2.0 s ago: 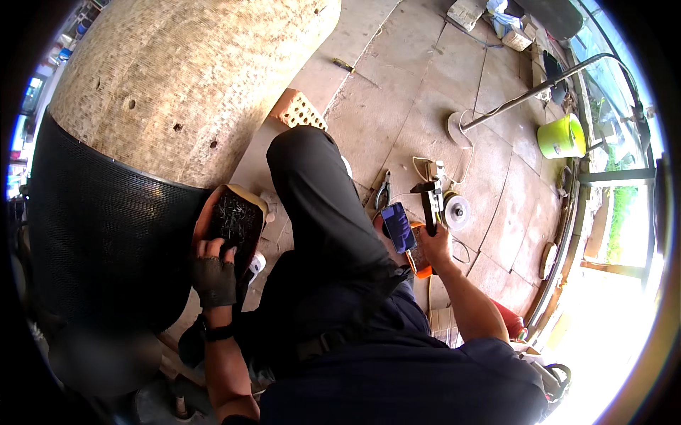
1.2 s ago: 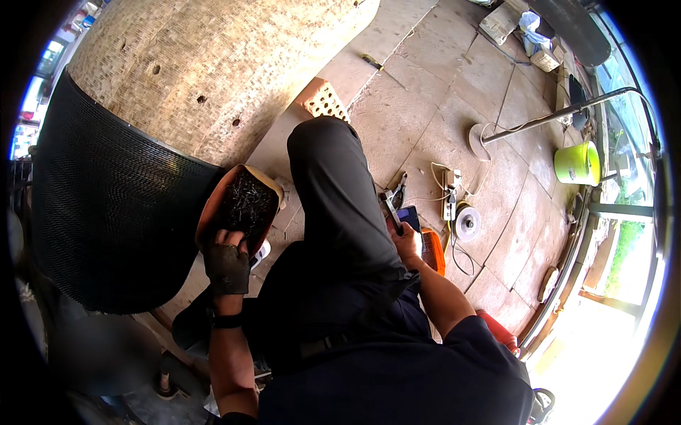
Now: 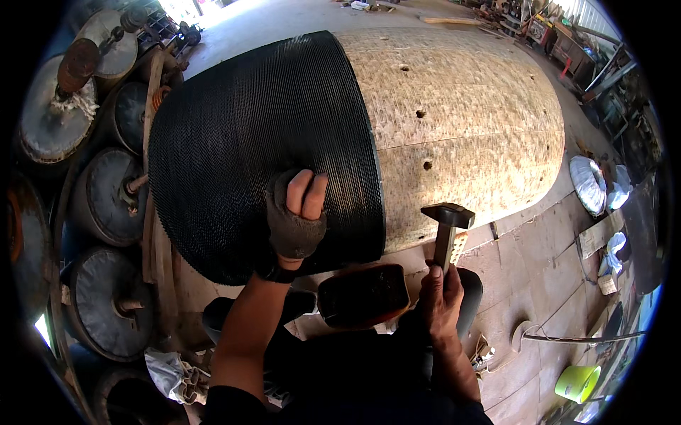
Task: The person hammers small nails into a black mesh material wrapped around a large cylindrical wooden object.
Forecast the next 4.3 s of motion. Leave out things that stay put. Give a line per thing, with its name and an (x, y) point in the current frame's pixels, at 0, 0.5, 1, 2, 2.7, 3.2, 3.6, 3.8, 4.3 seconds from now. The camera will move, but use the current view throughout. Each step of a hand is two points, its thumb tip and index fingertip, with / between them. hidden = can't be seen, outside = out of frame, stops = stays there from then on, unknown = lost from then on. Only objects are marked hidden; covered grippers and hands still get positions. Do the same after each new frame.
hammer: (446, 231) (431, 237) (424, 254) (422, 237) (427, 233) (464, 259) (467, 267) (456, 258) (419, 229)
left hand: (313, 188)/(325, 175) (311, 185)/(321, 168) (322, 195)/(333, 174) (391, 219)/(379, 180) (376, 308)/(375, 293) (379, 324)/(370, 302) (382, 318)/(371, 300) (379, 304)/(373, 287) (329, 223)/(337, 212)
right hand: (434, 269)/(428, 266) (423, 275)/(418, 270) (418, 291)/(421, 293) (415, 272)/(421, 267) (421, 268)/(422, 267) (429, 275)/(426, 275) (429, 276)/(424, 270) (430, 282)/(426, 274) (412, 262)/(418, 264)

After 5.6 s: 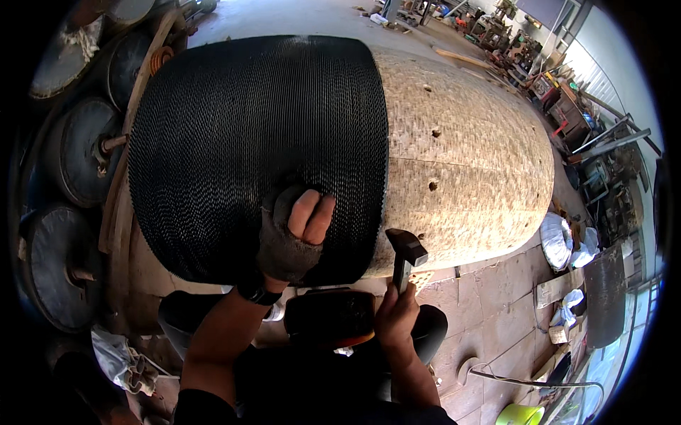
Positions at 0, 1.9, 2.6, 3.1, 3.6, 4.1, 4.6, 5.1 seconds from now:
hammer: (404, 257) (397, 277) (416, 294) (415, 289) (408, 279) (411, 290) (421, 293) (425, 300)
left hand: (314, 218)/(335, 202) (377, 262)/(382, 230) (364, 307)/(366, 279) (340, 341)/(341, 332) (341, 342)/(339, 336) (323, 266)/(328, 262) (318, 238)/(329, 227) (308, 231)/(326, 218)
right hand: (389, 287)/(395, 288) (386, 311)/(395, 303) (396, 313)/(398, 308) (393, 318)/(394, 316) (405, 319)/(398, 317) (396, 318)/(394, 321) stops

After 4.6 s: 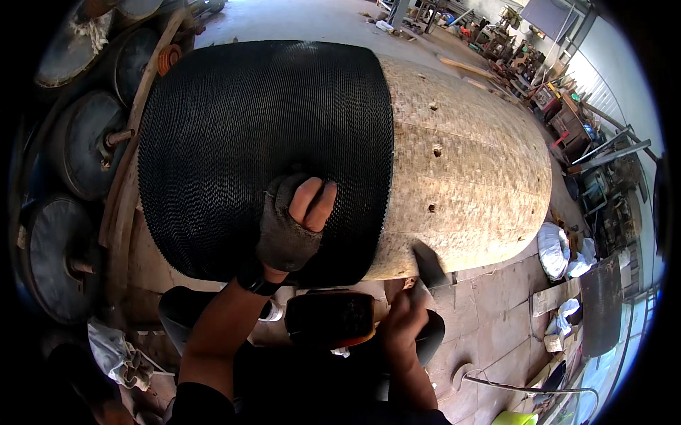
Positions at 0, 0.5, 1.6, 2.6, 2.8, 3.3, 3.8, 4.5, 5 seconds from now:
hammer: (426, 271) (429, 278) (388, 281) (425, 314) (389, 287) (420, 323) (390, 280) (392, 285) (408, 295)
left hand: (323, 203)/(336, 188) (313, 196)/(332, 179) (368, 272)/(383, 243) (335, 338)/(333, 326) (332, 338)/(332, 331) (341, 339)/(334, 322) (332, 249)/(351, 241) (335, 233)/(348, 223) (332, 230)/(350, 217)
right hand: (402, 294)/(400, 295) (401, 296)/(399, 297) (379, 314)/(384, 309) (394, 330)/(392, 325) (386, 319)/(393, 309) (392, 321)/(393, 315) (387, 309)/(388, 312) (386, 313)/(386, 314) (389, 315)/(390, 310)

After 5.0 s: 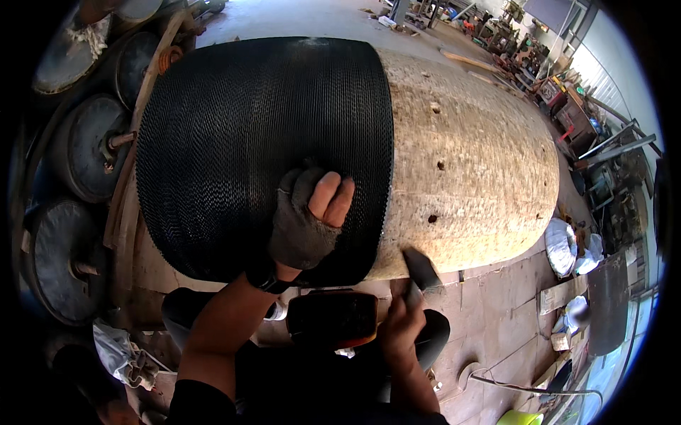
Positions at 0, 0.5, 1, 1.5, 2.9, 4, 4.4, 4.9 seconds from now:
hammer: (418, 275) (395, 278) (394, 290) (398, 287) (455, 334) (413, 293) (393, 292) (384, 302)
large wooden drum half wrapped in black mesh: (352, 159) (354, 177) (351, 180) (351, 180) (351, 180) (351, 180) (349, 192) (348, 195)
left hand: (336, 201)/(354, 183) (322, 183)/(338, 163) (361, 280)/(379, 261) (373, 273)/(382, 244) (345, 343)/(343, 332) (327, 233)/(341, 224) (311, 210)/(328, 200) (354, 295)/(369, 285)
right hand: (399, 297)/(399, 292) (382, 309)/(390, 309) (387, 323)/(393, 317) (387, 318)/(392, 313) (418, 337)/(405, 331) (395, 321)/(391, 318) (380, 317)/(384, 318) (377, 330)/(381, 331)

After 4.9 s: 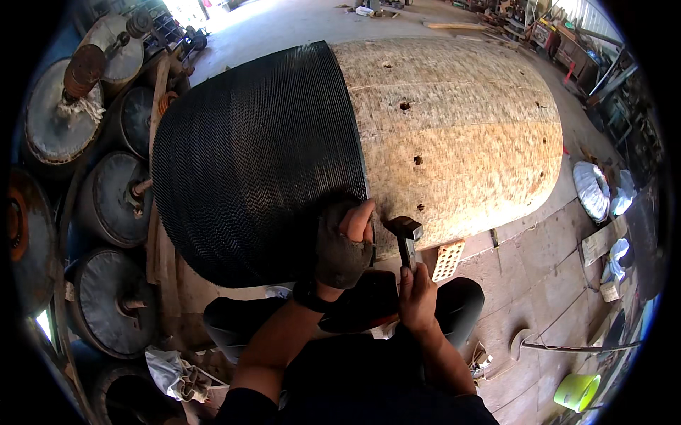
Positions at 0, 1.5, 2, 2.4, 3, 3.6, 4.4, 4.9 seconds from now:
hammer: (405, 237) (447, 256) (413, 230) (408, 230) (437, 250) (432, 268) (404, 257) (405, 257)
left hand: (362, 223)/(371, 202) (380, 313)/(377, 304) (374, 314)/(376, 303) (374, 310)/(377, 295) (319, 204)/(322, 189) (302, 190)/(307, 174) (366, 252)/(371, 225) (378, 246)/(375, 217)
right hand: (403, 270)/(409, 272) (421, 278)/(415, 278) (408, 262)/(413, 266) (407, 259)/(411, 264) (410, 272)/(412, 270) (404, 274)/(410, 268) (400, 289)/(407, 280) (402, 289)/(408, 281)

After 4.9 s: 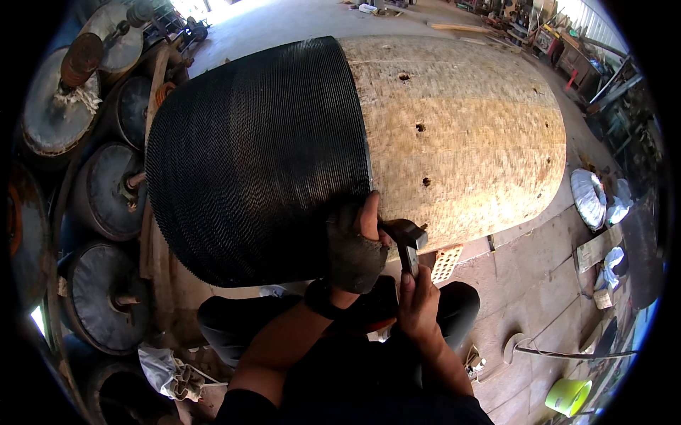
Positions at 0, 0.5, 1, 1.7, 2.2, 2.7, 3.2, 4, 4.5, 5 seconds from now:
hammer: (406, 242) (415, 244) (410, 246) (412, 246) (441, 260) (409, 239) (437, 259) (431, 231) (406, 240) (434, 267)
left hand: (378, 227)/(377, 193) (369, 236)/(374, 227) (373, 236)/(373, 225) (384, 230)/(379, 219) (380, 260)/(367, 234) (372, 323)/(375, 312) (369, 321)/(372, 307) (374, 317)/(371, 312) (333, 232)/(334, 223) (328, 195)/(331, 181)
right hand: (403, 278)/(409, 269) (412, 275)/(413, 275) (408, 276)/(411, 276) (408, 276)/(414, 274) (418, 282)/(421, 276) (406, 272)/(410, 269) (410, 286)/(410, 288) (423, 263)/(412, 280) (403, 274)/(409, 272) (417, 289)/(415, 295)

